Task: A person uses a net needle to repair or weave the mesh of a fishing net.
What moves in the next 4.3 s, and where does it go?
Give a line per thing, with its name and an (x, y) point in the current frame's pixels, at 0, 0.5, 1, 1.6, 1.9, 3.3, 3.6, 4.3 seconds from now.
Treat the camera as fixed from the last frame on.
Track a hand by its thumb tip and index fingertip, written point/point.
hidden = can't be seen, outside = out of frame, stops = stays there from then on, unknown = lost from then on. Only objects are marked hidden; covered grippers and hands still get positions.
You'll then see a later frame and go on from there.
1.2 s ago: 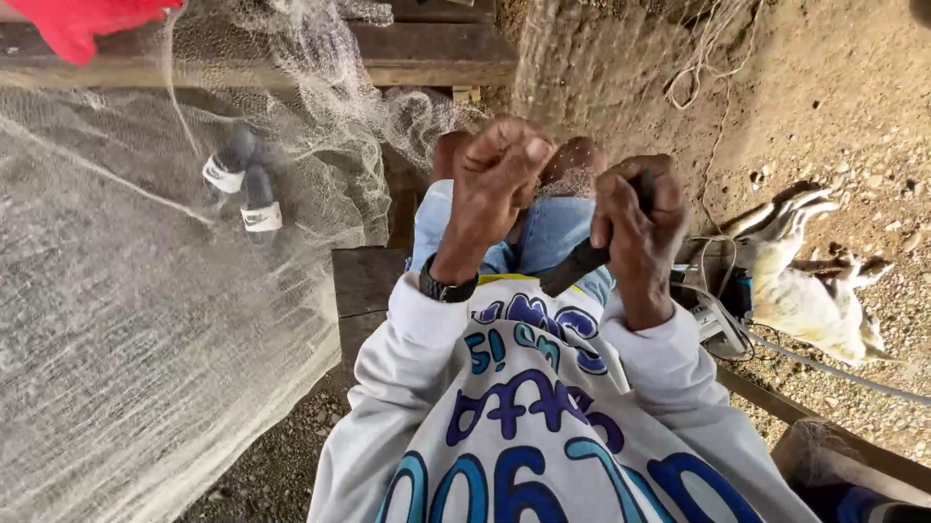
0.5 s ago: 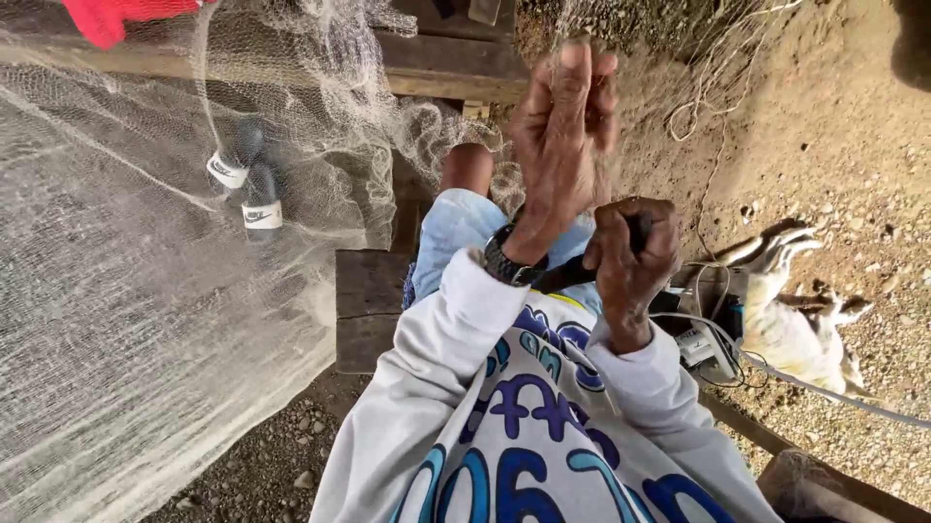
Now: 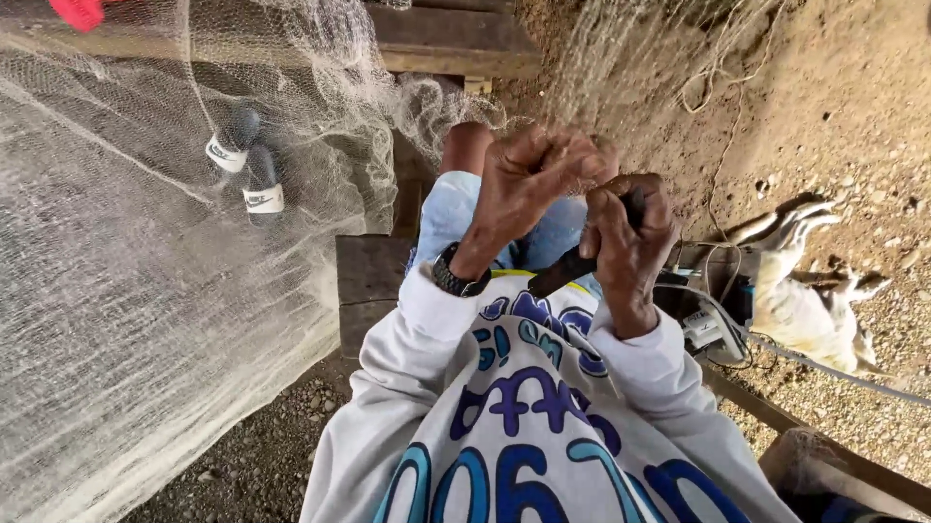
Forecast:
black-handled net cutting tool: (579, 259) (569, 261) (572, 252) (569, 255) (561, 260) (631, 269) (629, 274) (640, 277)
left hand: (587, 154)/(590, 139) (579, 179)/(596, 128) (535, 96)/(564, 96) (560, 122)/(578, 140) (556, 141)/(570, 151) (549, 185)/(569, 159) (535, 180)/(575, 157) (551, 196)/(588, 170)
right hand: (602, 195)/(603, 196) (575, 193)/(582, 200) (583, 195)/(594, 214) (586, 194)/(582, 200) (569, 198)/(570, 204) (630, 189)/(606, 158) (621, 187)/(596, 157) (624, 179)/(605, 153)

